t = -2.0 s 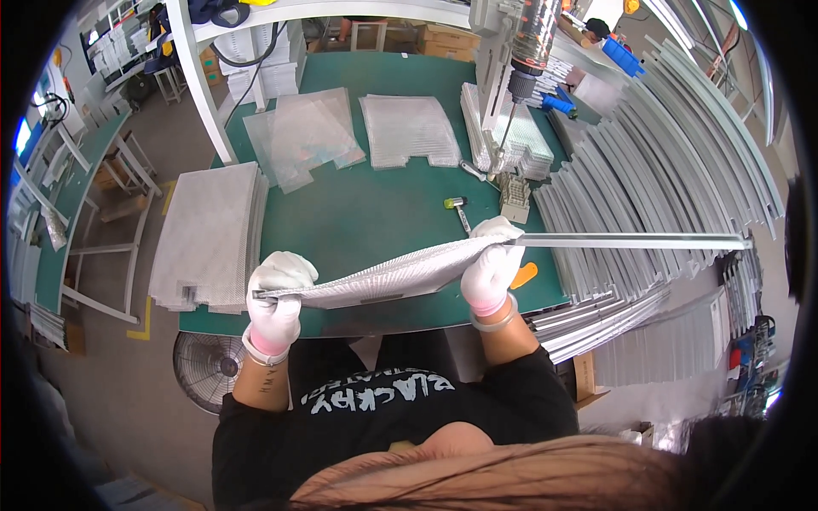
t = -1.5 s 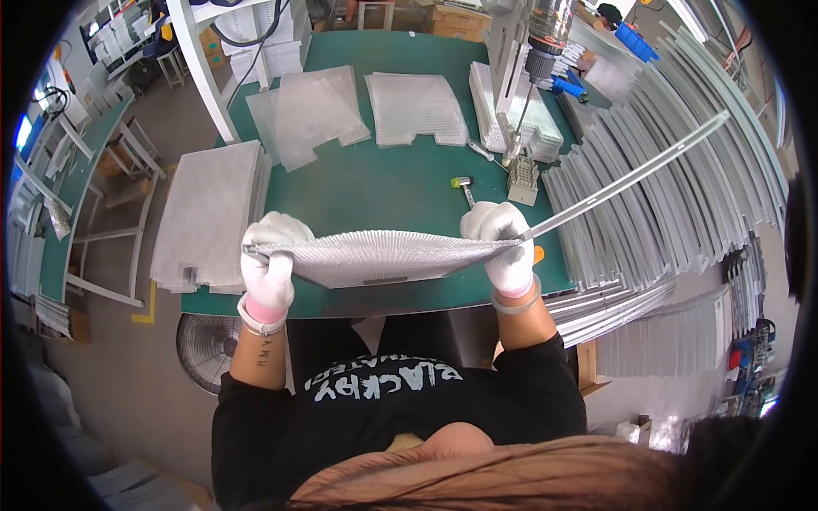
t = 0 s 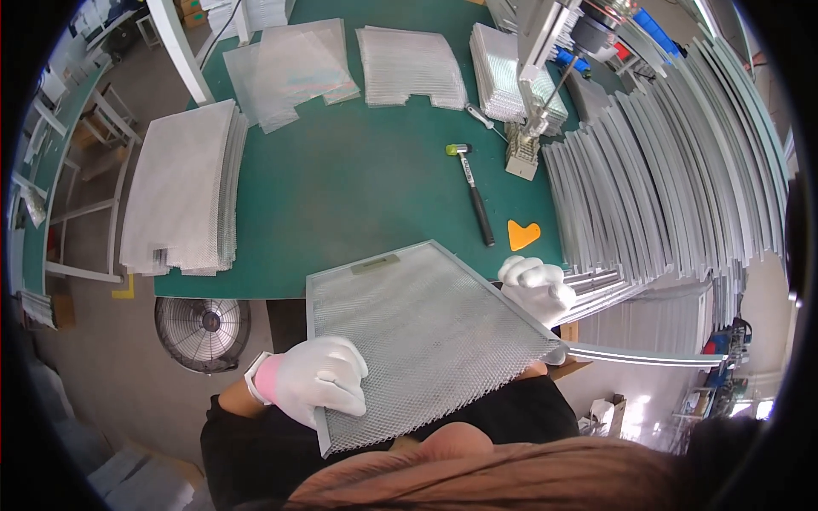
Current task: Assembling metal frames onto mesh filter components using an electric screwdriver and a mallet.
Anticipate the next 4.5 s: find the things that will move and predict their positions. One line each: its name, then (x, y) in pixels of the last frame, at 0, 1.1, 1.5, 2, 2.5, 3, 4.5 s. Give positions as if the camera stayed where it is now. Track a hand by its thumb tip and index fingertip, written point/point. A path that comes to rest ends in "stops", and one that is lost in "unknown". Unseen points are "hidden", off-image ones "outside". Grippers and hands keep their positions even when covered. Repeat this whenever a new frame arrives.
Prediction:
metal-framed mesh filter: (415, 339) (394, 332) (399, 326) (386, 267) (375, 271) (346, 285) (336, 259)
left hand: (340, 431)/(359, 412) (275, 406)/(302, 376) (274, 374)/(296, 354) (278, 267)/(280, 246) (284, 255)/(281, 236) (294, 265)/(275, 244) (260, 209)/(238, 180)
right hand: (549, 355)/(556, 290) (495, 348)/(483, 339) (515, 363)/(520, 293) (500, 238)/(523, 187) (494, 240)/(478, 218) (422, 263)/(361, 243) (428, 226)/(353, 210)

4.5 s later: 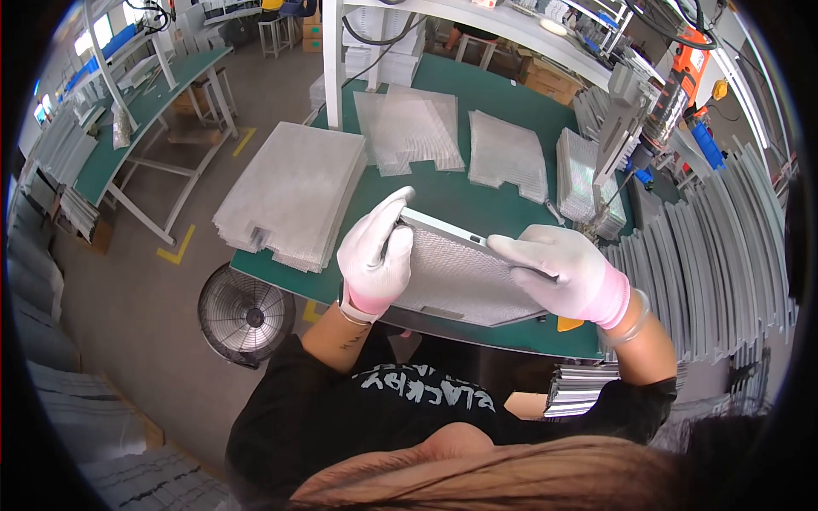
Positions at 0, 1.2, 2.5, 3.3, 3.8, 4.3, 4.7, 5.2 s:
metal-framed mesh filter: (458, 275) (438, 223) (445, 218) (443, 219) (448, 220) (451, 216) (447, 213) (444, 213)
mallet with yellow-green head: hidden (537, 264) (647, 292) (653, 303) (543, 295) stops
orange electric screwdriver with gray screw feeder: (662, 115) (662, 115) (662, 115) (662, 115) (662, 115) (674, 165) (706, 160) (656, 176)
left hand: (405, 225)/(399, 197) (530, 268)/(545, 260) (544, 263)/(538, 241) (542, 268)/(544, 243) (551, 266)/(533, 261) (558, 261)/(539, 259) (559, 266)/(540, 259) (556, 261)/(556, 250)
right hand: (523, 270)/(490, 239) (534, 292)/(543, 273) (624, 333)/(645, 299) (610, 346)/(637, 310) (592, 262)/(612, 238) (733, 127)/(719, 102) (736, 156)/(729, 128) (713, 166)/(689, 144)

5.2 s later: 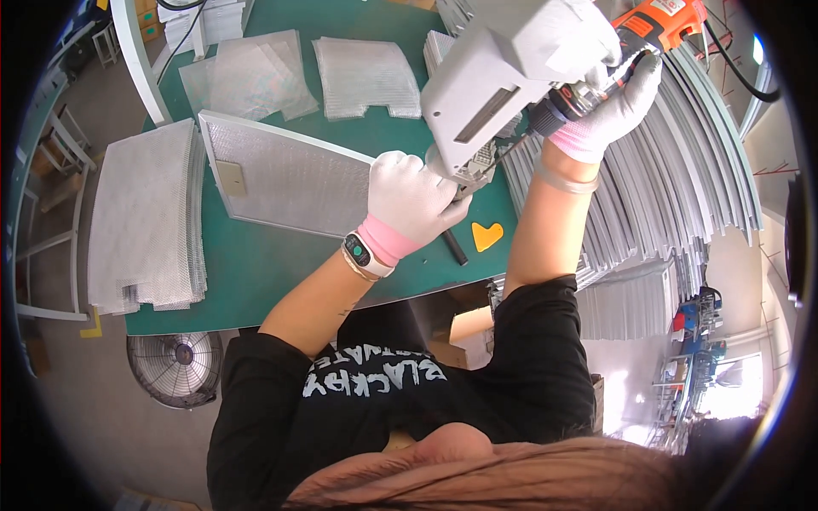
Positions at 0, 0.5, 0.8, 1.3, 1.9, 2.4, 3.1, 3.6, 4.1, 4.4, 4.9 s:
metal-framed mesh filter: (300, 179) (298, 179) (301, 179) (290, 183) (306, 182) (296, 230) (327, 301) (392, 346) (394, 353) (400, 354) (415, 349)
orange electric screwdriver with gray screw feeder: (588, 77) (576, 75) (576, 77) (542, 71) (556, 90) (602, 92) (576, 113) (514, 194) (504, 214) (431, 259) (431, 275)
left hand: (457, 191)/(454, 180) (460, 196)/(448, 187) (460, 198)/(454, 184) (448, 206)/(446, 171) (451, 197)/(425, 191) (414, 282)/(393, 289) (285, 247)/(267, 228) (373, 328)/(371, 315) (384, 339)/(382, 315) (387, 341)/(385, 322) (385, 353)/(392, 329)
right hand: (661, 66)/(623, 37) (653, 65)/(614, 36) (653, 68)/(630, 22) (595, 79)/(519, 28) (577, 68)/(478, 19) (649, 63)/(610, 45) (616, 92)/(565, 5) (561, 184)/(479, 58) (553, 210)/(471, 62) (470, 272)/(362, 140) (466, 286)/(350, 236)

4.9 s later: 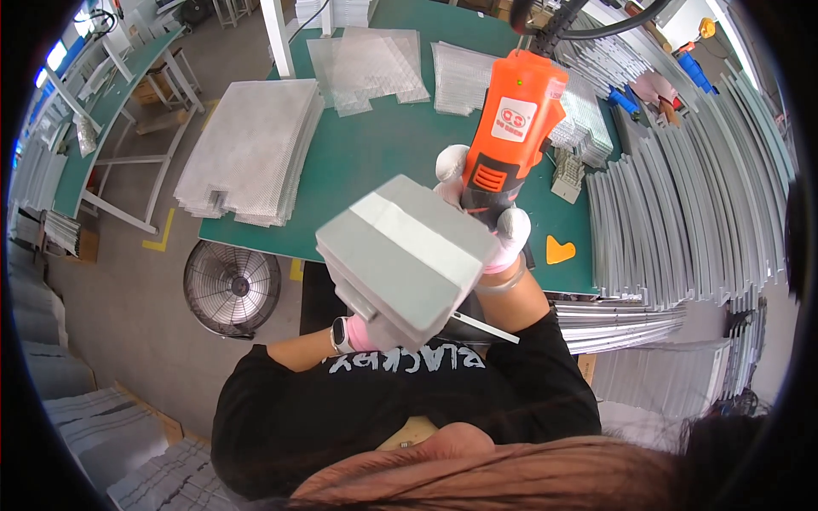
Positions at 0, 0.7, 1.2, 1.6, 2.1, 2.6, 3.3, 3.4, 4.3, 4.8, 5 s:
metal-framed mesh filter: (460, 326) (424, 299) (452, 284) (703, 184) hidden hidden hidden hidden hidden hidden hidden
orange electric screwdriver with gray screw feeder: (486, 198) (620, 63) (654, 22) stops
notched mesh sheet: (248, 146) (248, 146) (248, 146) (248, 146) (243, 145) (385, 200) (393, 194) (394, 195) (398, 195) (397, 187) (397, 187)
notched mesh sheet: (358, 72) (358, 72) (358, 72) (358, 72) (358, 72) (358, 72) (358, 72) (359, 69) (376, 41) (408, 177) (403, 186)
left hand: (431, 323)/(446, 299) (412, 275)/(404, 256) (455, 278)/(456, 246) (293, 203)/(275, 160) (243, 199)/(239, 174) (428, 289)/(431, 261) (333, 92)/(322, 87) (332, 90)/(324, 89) (297, 45)/(308, 36) (361, 238)/(338, 201) (363, 241)/(346, 205)
right hand: (513, 217)/(431, 167) (647, 49)/(621, 25) (487, 308)/(486, 228) (753, 346)/(774, 322) unknown

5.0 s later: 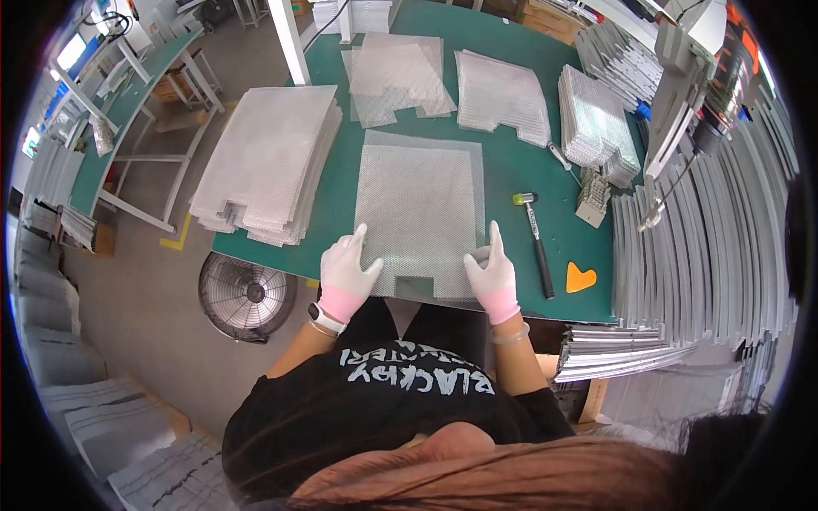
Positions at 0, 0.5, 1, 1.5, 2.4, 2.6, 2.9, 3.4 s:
coarse notched mesh sheet: (502, 95) (502, 95) (502, 95) (502, 94) (537, 99) (558, 74) (469, 171) (435, 200)
left hand: (378, 262)/(362, 225) (376, 262)/(361, 229) (375, 262)/(360, 228) (370, 261)/(363, 229) (385, 251)/(390, 226) (411, 241)/(423, 221) (395, 218)/(409, 184) (364, 270)/(354, 233)
right hand: (470, 258)/(497, 223) (462, 258)/(478, 229) (464, 252)/(475, 232) (481, 137)/(482, 121) (541, 98)/(538, 75) (551, 137)/(560, 98) (456, 282)/(433, 277) (483, 274)/(518, 235)

